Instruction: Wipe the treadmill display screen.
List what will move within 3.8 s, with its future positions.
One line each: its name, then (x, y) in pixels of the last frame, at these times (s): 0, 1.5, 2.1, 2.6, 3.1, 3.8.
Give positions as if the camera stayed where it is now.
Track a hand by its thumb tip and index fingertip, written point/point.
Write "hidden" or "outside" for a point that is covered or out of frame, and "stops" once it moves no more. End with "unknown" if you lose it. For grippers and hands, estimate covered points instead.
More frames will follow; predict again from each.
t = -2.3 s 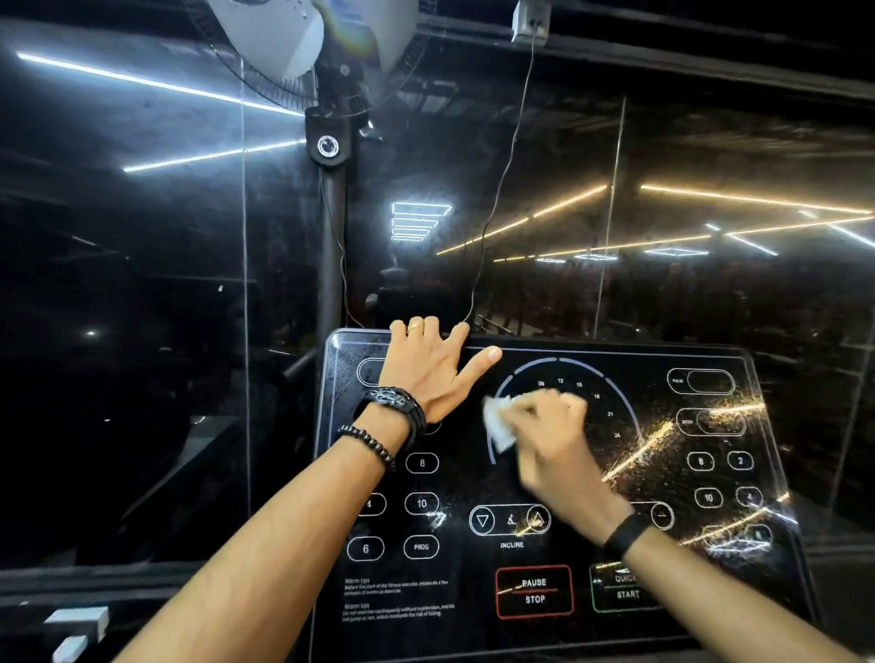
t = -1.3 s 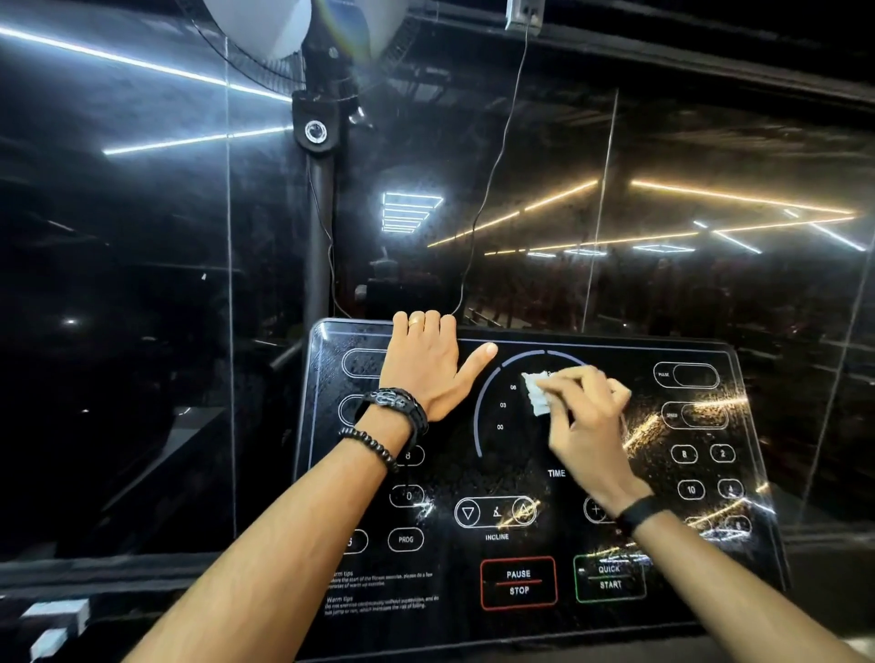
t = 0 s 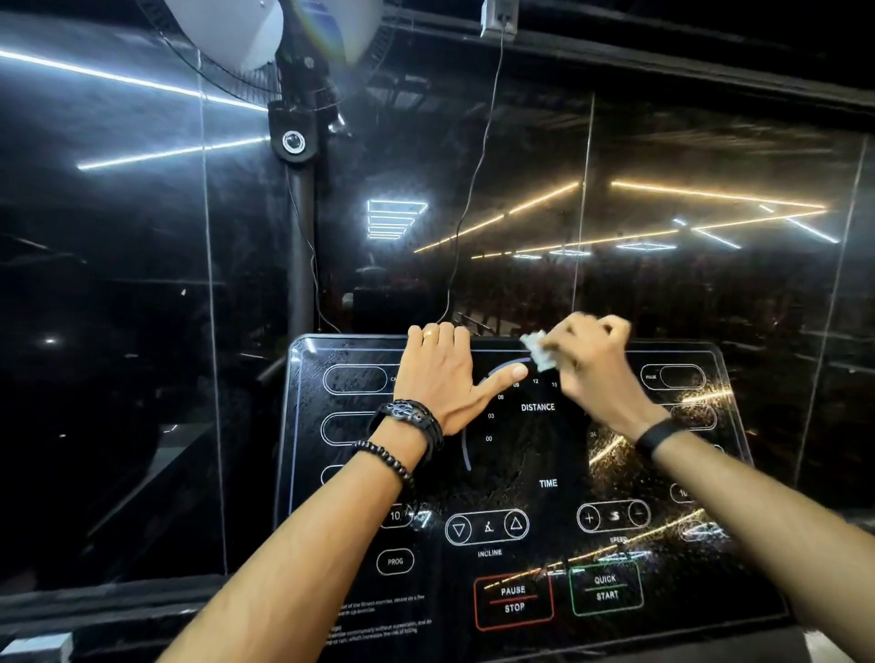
crumpled white wet wipe: (539, 350) (579, 453) (596, 429) (606, 350) (607, 377) (628, 457)
left hand: (518, 362)/(457, 360) (561, 363)/(492, 357) (554, 368)/(492, 352) (550, 364)/(490, 355) (576, 363)/(514, 348) (583, 373)/(526, 346)
right hand: (572, 356)/(549, 348) (618, 462)/(590, 449) (609, 453)/(584, 421) (633, 361)/(611, 338) (643, 386)/(618, 365) (651, 465)/(636, 429)

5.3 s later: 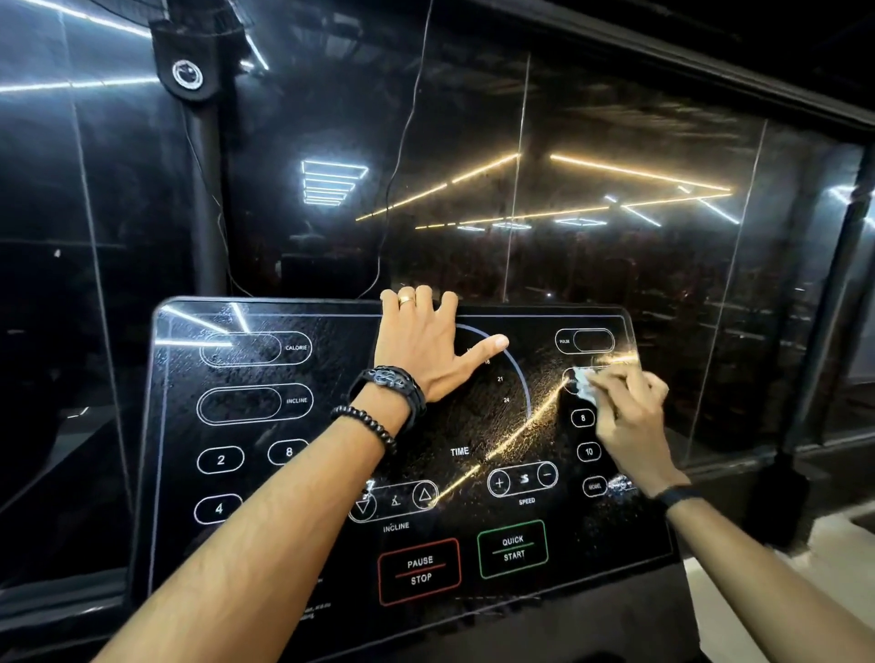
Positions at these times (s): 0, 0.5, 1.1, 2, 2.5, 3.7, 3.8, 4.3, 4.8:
crumpled white wet wipe: (585, 384) (631, 501) (649, 550) (573, 501) (512, 493) (545, 496) (528, 470) (522, 475) (513, 470)
left hand: (505, 338)/(441, 317) (518, 341)/(440, 323) (518, 341)/(440, 315) (446, 324)/(396, 297) (440, 344)/(396, 291) (425, 344)/(383, 292) (420, 343)/(372, 299) (379, 324)/(329, 311) (305, 328)/(279, 302)
right hand: (617, 392)/(608, 381) (643, 513)/(635, 503) (662, 558)/(651, 546) (575, 517)/(562, 502) (529, 499)/(514, 484) (555, 507)/(542, 487) (531, 478)/(520, 462) (538, 476)/(525, 468) (515, 481)/(504, 471)

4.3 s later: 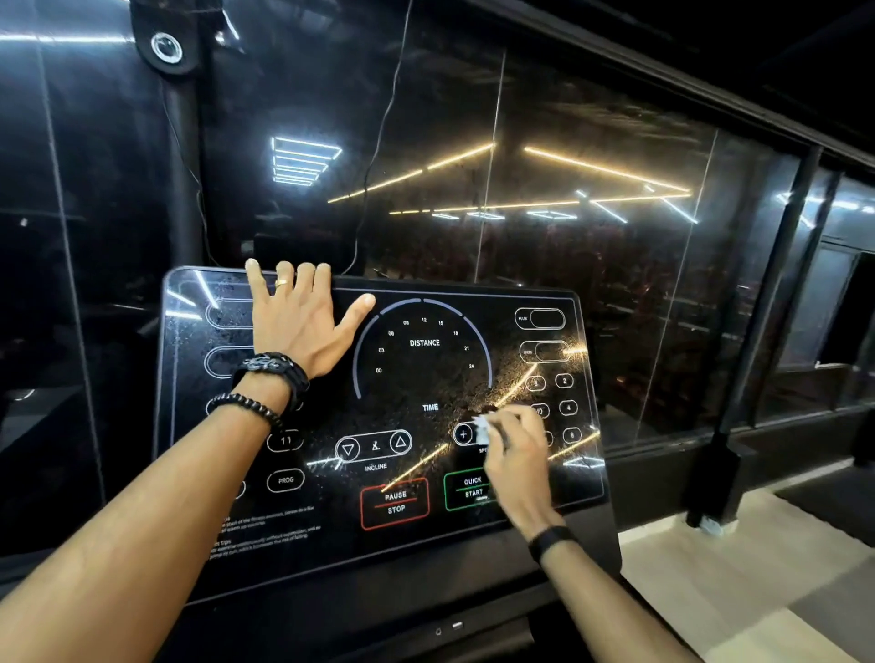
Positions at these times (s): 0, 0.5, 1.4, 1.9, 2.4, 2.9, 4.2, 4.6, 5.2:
crumpled white wet wipe: (483, 429) (475, 424) (365, 411) (315, 441) (187, 487) outside (378, 569) (426, 552) (501, 571)
left hand: (364, 297)/(318, 286) (300, 298)/(274, 275) (226, 417)/(208, 368) (217, 419)/(210, 369) (165, 449)/(147, 390) (213, 449)/(198, 396) (288, 460)/(280, 405) (361, 461)/(367, 409) (378, 463)/(379, 410)
right hand: (495, 430)/(485, 423) (476, 434)/(468, 424) (385, 416)/(370, 403) (325, 456)/(297, 447) (212, 492)/(185, 485) outside (395, 565)/(377, 559) (439, 553)/(428, 543) (519, 567)/(507, 565)

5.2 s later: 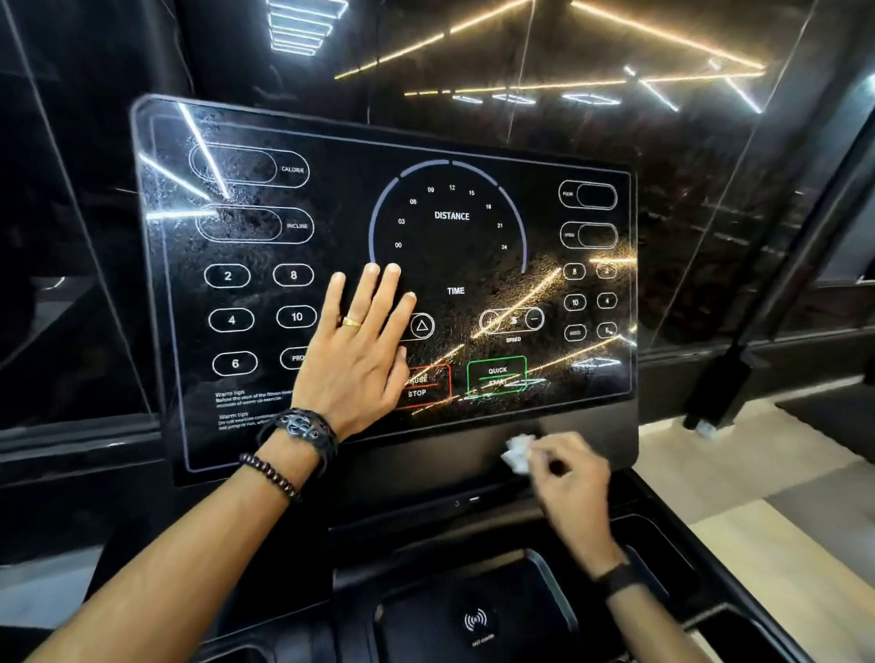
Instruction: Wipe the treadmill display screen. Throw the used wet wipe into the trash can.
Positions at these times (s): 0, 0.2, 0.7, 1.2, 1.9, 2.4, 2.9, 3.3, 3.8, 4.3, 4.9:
crumpled white wet wipe: (520, 454) (521, 433) (592, 449) (569, 482) (321, 521) (503, 472) (566, 465) (572, 465) (835, 507) outside hidden
left hand: (398, 345)/(398, 289) (416, 344)/(401, 296) (445, 344)/(425, 296) (451, 346)/(433, 294) (371, 373)/(375, 315) (367, 376)/(371, 317) (378, 396)/(385, 343) (466, 440)/(471, 395) (758, 493)/(738, 454) outside unknown
right hand: (538, 451)/(527, 449) (537, 439)/(527, 435) (598, 465)/(592, 463) (566, 490)/(567, 481) (336, 531)/(314, 523) (516, 482)/(493, 481) (582, 487)/(563, 469) (596, 487)/(575, 474) (860, 525)/(848, 495) outside unknown

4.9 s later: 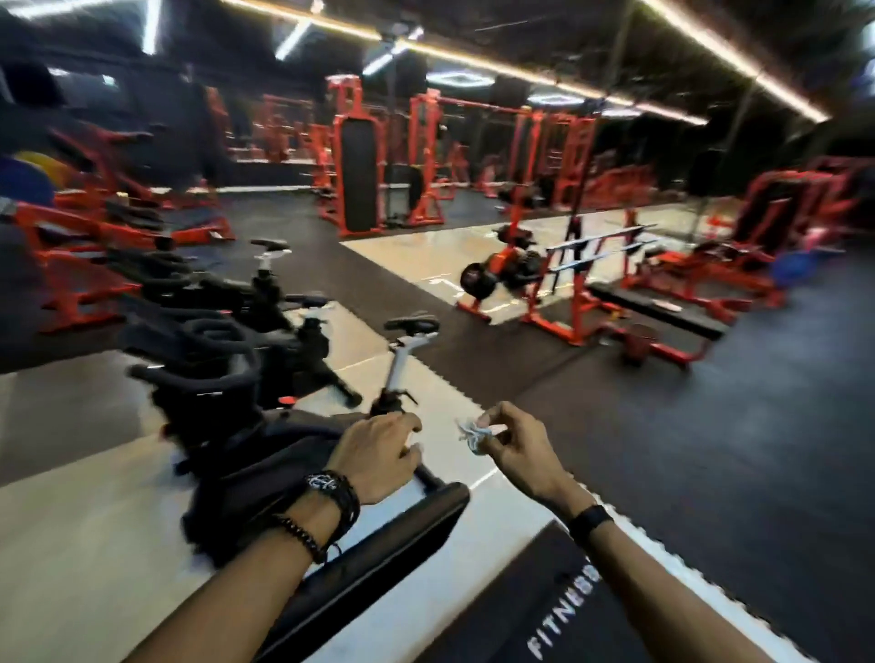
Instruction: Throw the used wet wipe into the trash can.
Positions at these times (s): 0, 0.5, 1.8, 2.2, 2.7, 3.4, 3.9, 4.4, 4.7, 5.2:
crumpled white wet wipe: (474, 435) (716, 457) outside outside (841, 339) (733, 318) (711, 294) (701, 284) (697, 287) (689, 284)
left hand: (430, 435)/(428, 419) (659, 436)/(653, 423) (837, 375)/(833, 365) (839, 346)/(833, 338) (801, 334)/(795, 329) (715, 316)/(711, 311) (695, 296)/(691, 293) (687, 284)/(683, 283) (684, 287)/(680, 286) (680, 279)/(673, 281)
right hand: (493, 436)/(492, 433) (746, 466)/(730, 458) outside outside (840, 340)/(838, 330) (732, 318)/(729, 311) (709, 295)/(709, 287) (699, 284)/(700, 279) (695, 287)/(696, 283) (688, 283)/(687, 279)

